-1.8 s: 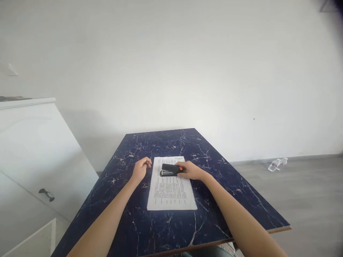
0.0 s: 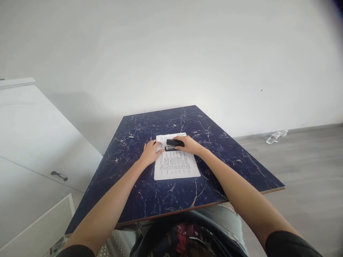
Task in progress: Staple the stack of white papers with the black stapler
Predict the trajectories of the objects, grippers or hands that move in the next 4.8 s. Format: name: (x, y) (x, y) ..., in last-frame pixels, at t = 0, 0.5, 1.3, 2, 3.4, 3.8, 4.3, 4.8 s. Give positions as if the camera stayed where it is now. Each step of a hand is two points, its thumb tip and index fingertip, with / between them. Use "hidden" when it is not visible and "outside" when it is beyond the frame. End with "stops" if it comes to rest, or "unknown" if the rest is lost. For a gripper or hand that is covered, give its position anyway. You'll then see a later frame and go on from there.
black stapler with orange button: (175, 144) (175, 144) (192, 134) (190, 136) (189, 134) stops
stack of white printed papers: (175, 157) (175, 157) (165, 148) (167, 154) (171, 157) stops
left hand: (163, 149)/(161, 144) (162, 149)/(163, 144) (154, 142)/(152, 135) (157, 147)/(157, 140) (160, 149)/(160, 143) stops
right hand: (176, 148)/(171, 140) (177, 148)/(173, 140) (192, 136)/(187, 130) (190, 138)/(185, 132) (188, 130)/(183, 129) stops

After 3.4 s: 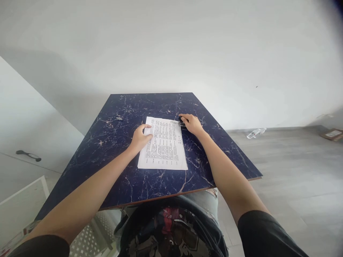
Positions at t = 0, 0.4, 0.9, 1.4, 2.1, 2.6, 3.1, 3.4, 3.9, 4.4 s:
black stapler with orange button: (183, 122) (182, 122) (181, 122) (181, 122) (180, 122) (183, 121) (182, 122) (185, 121) (167, 128) (166, 131)
left hand: (151, 135)/(152, 128) (150, 135)/(151, 128) (150, 135)/(151, 128) (150, 135)/(151, 128) (150, 135)/(151, 128) (149, 135)/(151, 128) (149, 136)/(148, 131) (149, 135)/(150, 134) (161, 142)/(155, 129) (161, 142)/(155, 130)
right hand: (182, 118)/(178, 115) (181, 118)/(177, 117) (181, 119)/(177, 117) (181, 119)/(177, 117) (180, 121)/(177, 122) (184, 117)/(180, 115) (184, 116)/(180, 115) (185, 122)/(183, 115) (170, 128)/(164, 121) (175, 120)/(172, 120)

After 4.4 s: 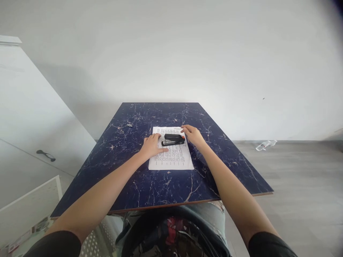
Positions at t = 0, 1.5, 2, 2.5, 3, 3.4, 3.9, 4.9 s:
black stapler with orange button: (173, 139) (176, 134) (163, 135) (164, 135) (173, 134) (167, 142) stops
short silver strip of staples: hidden hidden hidden hidden hidden hidden (173, 135) (185, 121)
left hand: (168, 149)/(163, 138) (162, 135)/(159, 130) (145, 129)/(152, 130) (146, 128)/(154, 130) (145, 128)/(144, 135) (154, 133)/(153, 131) (159, 133)/(161, 126) (138, 121)/(141, 120)
right hand: (183, 129)/(179, 128) (179, 138)/(179, 133) (177, 136)/(170, 134) (176, 139)/(167, 136) (175, 139)/(178, 137) (168, 147)/(171, 143) (173, 135)/(174, 132) (187, 127)/(188, 127)

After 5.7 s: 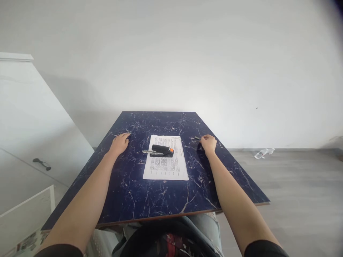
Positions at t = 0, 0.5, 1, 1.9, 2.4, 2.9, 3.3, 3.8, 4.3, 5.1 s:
black stapler with orange button: (162, 151) (162, 151) (162, 151) (167, 147) (168, 147) (168, 147) (168, 147) (169, 147) (168, 150) (165, 150)
left hand: (127, 139)/(130, 135) (128, 140)/(131, 136) (136, 137)/(140, 135) (153, 146)/(154, 143) (154, 142)/(154, 142) (155, 144)/(155, 144) (155, 147)/(155, 146) (153, 148)/(154, 148) (155, 152)/(157, 148) (157, 151)/(161, 149)
right hand: (203, 139)/(201, 139) (201, 140)/(199, 138) (201, 142)/(197, 137) (169, 150)/(168, 146) (170, 149)/(170, 146) (170, 149)/(170, 146) (170, 149)/(170, 146) (170, 150)/(170, 145) (170, 153)/(169, 147) (167, 154)/(166, 147)

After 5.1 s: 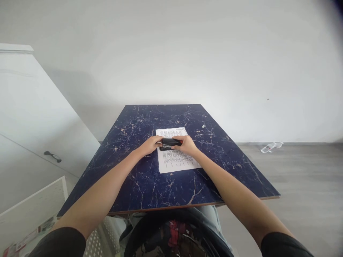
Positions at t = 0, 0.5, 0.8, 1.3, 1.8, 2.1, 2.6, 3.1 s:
black stapler with orange button: (171, 143) (183, 143) (197, 146) (207, 146) stops
stack of white printed papers: (177, 153) (189, 153) (203, 154) (212, 154) (217, 153) stops
right hand: (173, 147)/(171, 141) (186, 148)/(186, 145) (203, 152)/(198, 147) (204, 148)/(204, 140) (164, 162)/(172, 161) (164, 163)/(171, 161) (167, 162)/(173, 161) (200, 135)/(198, 135)

